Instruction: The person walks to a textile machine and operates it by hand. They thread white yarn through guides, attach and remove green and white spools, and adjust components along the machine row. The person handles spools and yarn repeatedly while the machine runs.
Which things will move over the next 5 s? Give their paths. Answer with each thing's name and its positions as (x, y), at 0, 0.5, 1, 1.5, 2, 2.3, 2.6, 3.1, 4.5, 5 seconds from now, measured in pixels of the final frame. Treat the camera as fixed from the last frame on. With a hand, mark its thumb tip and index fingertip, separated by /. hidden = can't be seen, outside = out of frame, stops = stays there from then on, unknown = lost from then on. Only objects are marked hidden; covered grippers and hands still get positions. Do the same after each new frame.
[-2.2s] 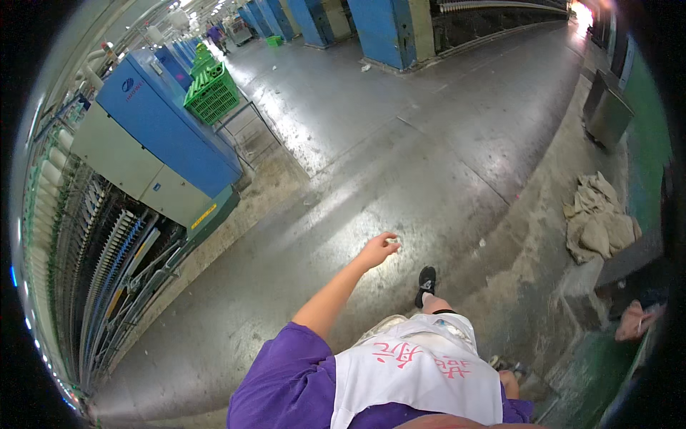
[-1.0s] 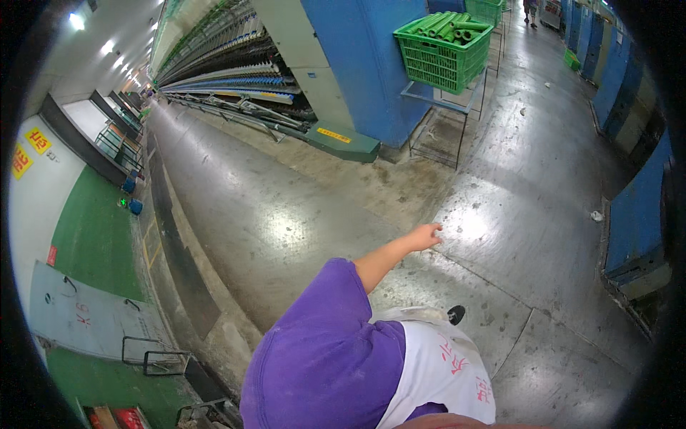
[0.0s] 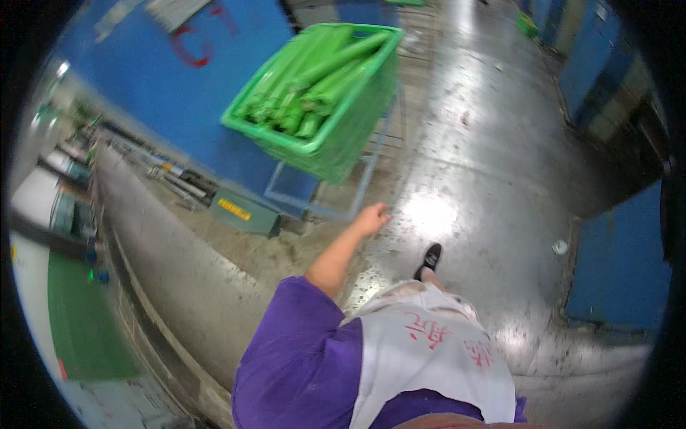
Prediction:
left hand: (389, 218)/(385, 208) (404, 158)/(397, 152) (431, 57)/(423, 53) (402, 25)/(395, 26) (326, 3)/(321, 5) outside/(298, 0) outside outside outside unknown
right hand: (483, 350)/(485, 345) (508, 164)/(505, 159) (508, 147)/(506, 144) (481, 61)/(480, 61) (428, 37)/(424, 37) (396, 27)/(395, 28) outside outside outside unknown

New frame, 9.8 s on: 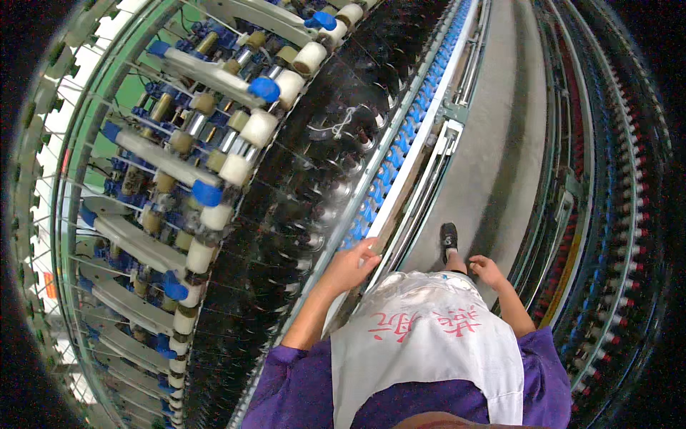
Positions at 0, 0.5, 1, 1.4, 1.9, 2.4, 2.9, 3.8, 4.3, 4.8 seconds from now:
tangled piece of white yarn: (336, 127) (336, 127) (321, 129) (321, 130) (315, 129) hidden hidden (351, 117) (350, 113) (350, 123)
left hand: (378, 260)/(375, 240) (414, 223)/(401, 207) (371, 257)/(355, 247) (380, 234)/(364, 226) (381, 230)/(364, 222) (384, 234)/(368, 226) (383, 246)/(365, 238) (388, 232)/(372, 224) (390, 238)/(373, 231) (390, 240)/(373, 234)
right hand: (473, 264)/(472, 259) (379, 145)/(369, 132) (341, 143)/(342, 135) (343, 145)/(338, 137) (336, 148)/(337, 139) (329, 150)/(339, 140) (339, 145)/(347, 136) (355, 116)/(357, 111) (355, 113)/(350, 107) (347, 118)/(357, 110)

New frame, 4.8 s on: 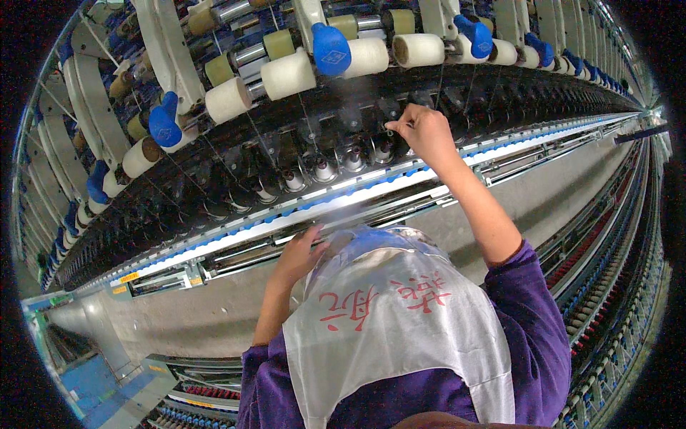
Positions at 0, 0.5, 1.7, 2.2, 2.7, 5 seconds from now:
tangled piece of white yarn: (390, 130) (397, 128) (391, 127) (398, 121) (405, 135) hidden
left hand: (327, 246)/(320, 226) (329, 245)/(322, 224) (329, 242)/(324, 222) (327, 247)/(321, 227) (332, 240)/(327, 220) outside
right hand: (392, 123)/(408, 125) (400, 129)/(404, 121) (393, 126)/(408, 125) (398, 121)/(410, 131) (405, 180)/(412, 182) outside

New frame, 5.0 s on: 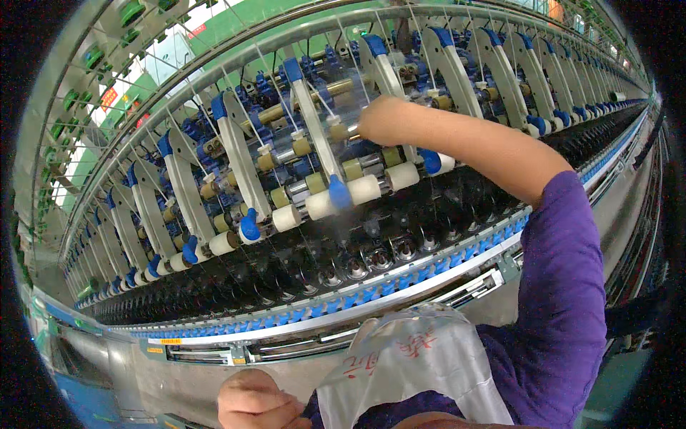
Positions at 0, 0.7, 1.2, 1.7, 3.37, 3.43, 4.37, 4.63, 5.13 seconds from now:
empty green bobbin tube: hidden hidden hidden hidden hidden outside (181, 231) (174, 233) (174, 233)
left hand: outside (309, 384)/(298, 365) (305, 351)/(300, 338) (301, 336)/(299, 323) outside outside (204, 227)/(200, 186) unknown
right hand: (378, 132)/(380, 133) (371, 148)/(349, 153) (376, 150)/(344, 153) (369, 153)/(344, 154) (325, 86)/(336, 86) (325, 85)/(336, 84) (357, 144)/(361, 139) (381, 180)/(381, 175) (377, 184)/(379, 175)

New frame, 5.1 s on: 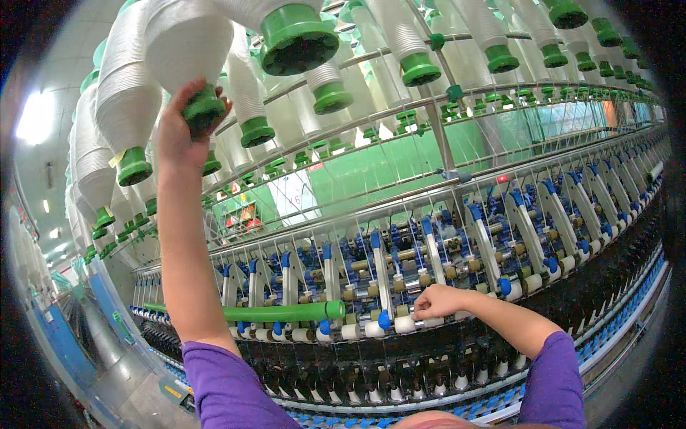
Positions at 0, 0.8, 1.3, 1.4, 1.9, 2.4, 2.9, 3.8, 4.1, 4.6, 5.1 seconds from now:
full white yarn spool with green core: (188, 38) (348, 272) (361, 267) (362, 260) (344, 162) (339, 83) (335, 71) (346, 80) (337, 88) (335, 82) (335, 76)
left hand: (191, 85)/(203, 81) (378, 405)/(385, 377) (374, 366)/(394, 347) (373, 351)/(387, 329) (357, 221)/(360, 217) (363, 123)/(359, 122) (356, 104)/(353, 111) (349, 97)/(351, 97) (350, 106)/(347, 103) (351, 113)/(348, 112) (360, 128)/(351, 128)
right hand: (414, 320)/(420, 316) (401, 368)/(398, 314) (385, 315)/(390, 271) (373, 328)/(360, 294) (407, 276)/(414, 267) (410, 278)/(416, 272) (411, 278)/(418, 272) (317, 58)/(315, 51) (323, 87)/(323, 82) (382, 195)/(378, 194) (377, 205)/(374, 202)

